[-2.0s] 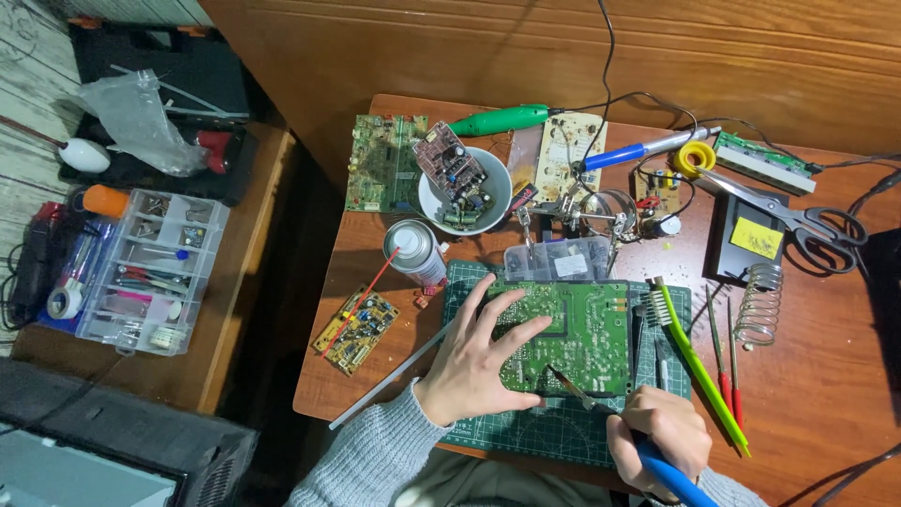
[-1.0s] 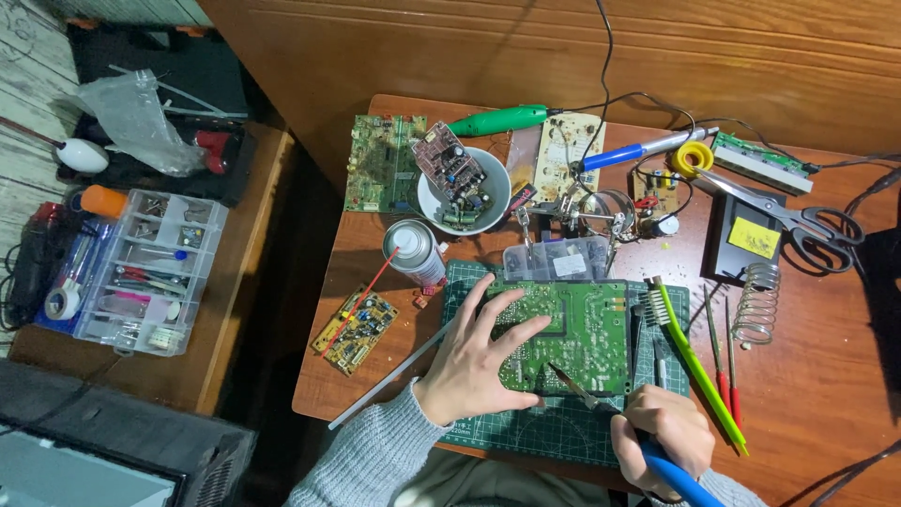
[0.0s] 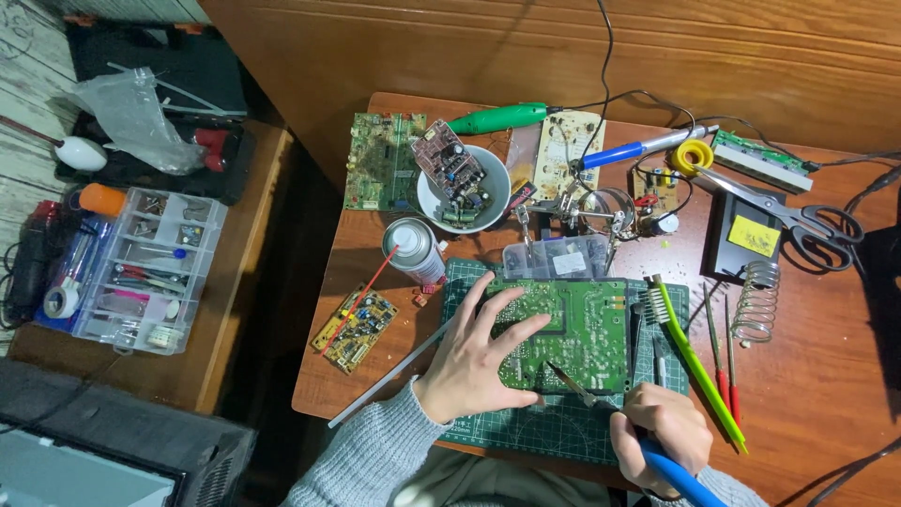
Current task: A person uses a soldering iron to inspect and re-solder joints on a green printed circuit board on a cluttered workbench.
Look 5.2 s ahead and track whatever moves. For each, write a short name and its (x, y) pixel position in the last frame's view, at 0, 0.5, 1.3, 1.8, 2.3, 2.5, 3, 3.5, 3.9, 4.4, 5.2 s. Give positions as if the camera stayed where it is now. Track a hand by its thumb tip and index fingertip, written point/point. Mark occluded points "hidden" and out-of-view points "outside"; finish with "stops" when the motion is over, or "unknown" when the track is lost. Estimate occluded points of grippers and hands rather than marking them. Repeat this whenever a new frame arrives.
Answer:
left hand: (536, 399)/(546, 318) (535, 399)/(546, 318) (535, 399)/(546, 318) (537, 403)/(549, 331) (537, 402)/(554, 340) (537, 401)/(553, 340) (537, 400)/(550, 336) (539, 401)/(547, 322) stops
right hand: (616, 410)/(625, 436) (616, 410)/(626, 436) (615, 411)/(626, 437) (630, 407)/(633, 432) stops

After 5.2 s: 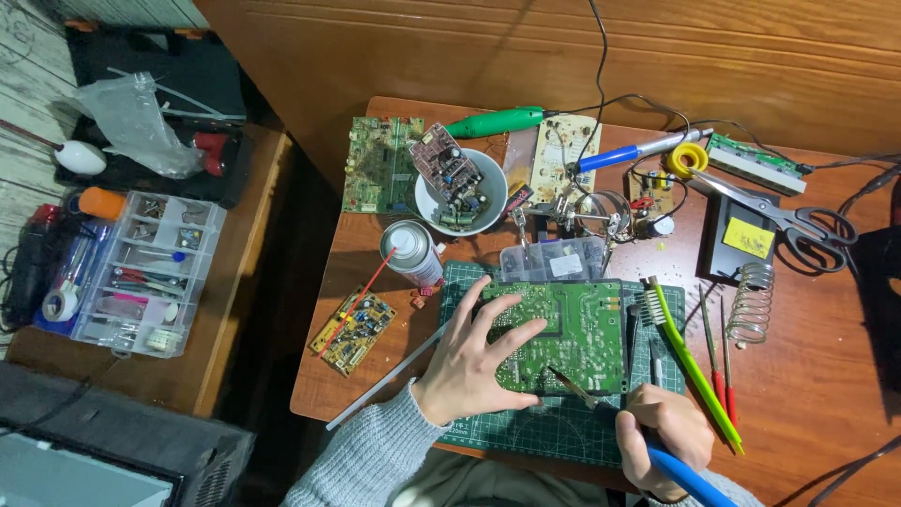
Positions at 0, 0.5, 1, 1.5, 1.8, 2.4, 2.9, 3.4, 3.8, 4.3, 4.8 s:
blue-handled soldering iron: (656, 453) (656, 453) (657, 452) (663, 453) (661, 453) (665, 457) (658, 461) (640, 467) (631, 474) (626, 475) (624, 475)
left hand: (536, 403)/(542, 322) (536, 404)/(543, 322) (537, 403)/(543, 322) (537, 402)/(544, 329) (537, 401)/(547, 336) (537, 400)/(550, 345) (535, 400)/(550, 343) (537, 398)/(544, 333) stops
right hand: (623, 408)/(627, 436) (627, 406)/(629, 436) (625, 404)/(632, 435) (630, 406)/(633, 432) (628, 407)/(632, 431) (632, 411)/(637, 437) (626, 420)/(632, 442) (602, 426)/(610, 448) (598, 433)/(606, 449) (596, 435)/(603, 448) (592, 436)/(600, 450)

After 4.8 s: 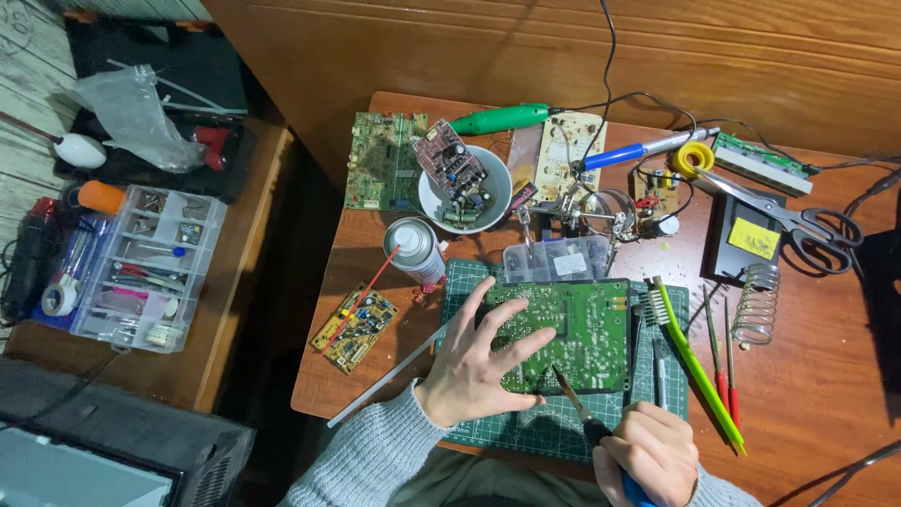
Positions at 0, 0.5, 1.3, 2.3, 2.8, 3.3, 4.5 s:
blue-handled soldering iron: (628, 476) (630, 476) (653, 462) (672, 454) (669, 452) (671, 454) (654, 465)
right hand: (596, 437)/(604, 450) (602, 434)/(607, 449) (620, 418)/(621, 441) (641, 416)/(631, 423) (640, 410)/(629, 424) (644, 413)/(632, 425) (619, 423)/(614, 440)

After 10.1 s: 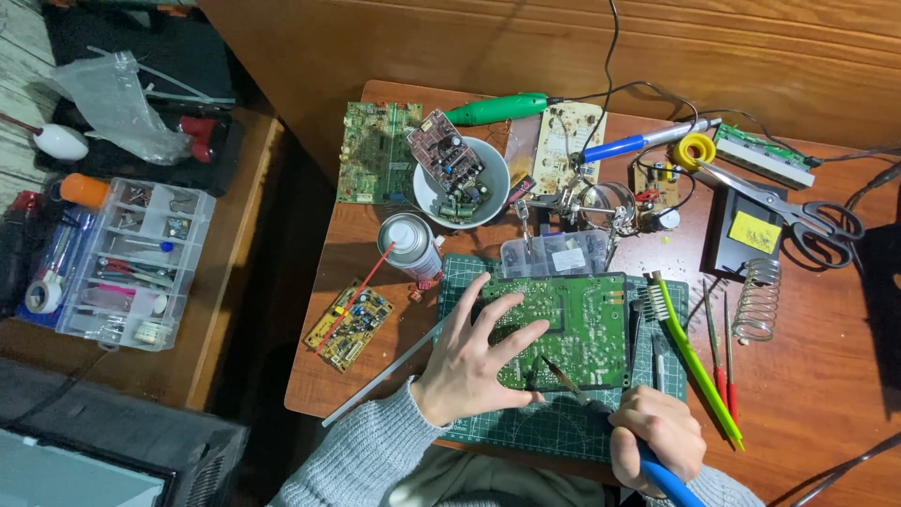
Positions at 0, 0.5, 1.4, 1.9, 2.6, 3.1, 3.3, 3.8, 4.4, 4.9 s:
blue-handled soldering iron: (648, 462) (643, 456) (647, 455) (646, 454) (654, 451) (656, 450) (663, 451) (664, 441) (666, 446) (652, 460)
right hand: (619, 423)/(609, 428) (613, 418)/(605, 425) (618, 418)/(610, 420) (615, 418)/(608, 418) (623, 417)/(614, 411) (631, 406)/(617, 414) (640, 407)/(622, 410) (638, 401)/(622, 410) (642, 405)/(623, 410) (625, 422)/(614, 421)

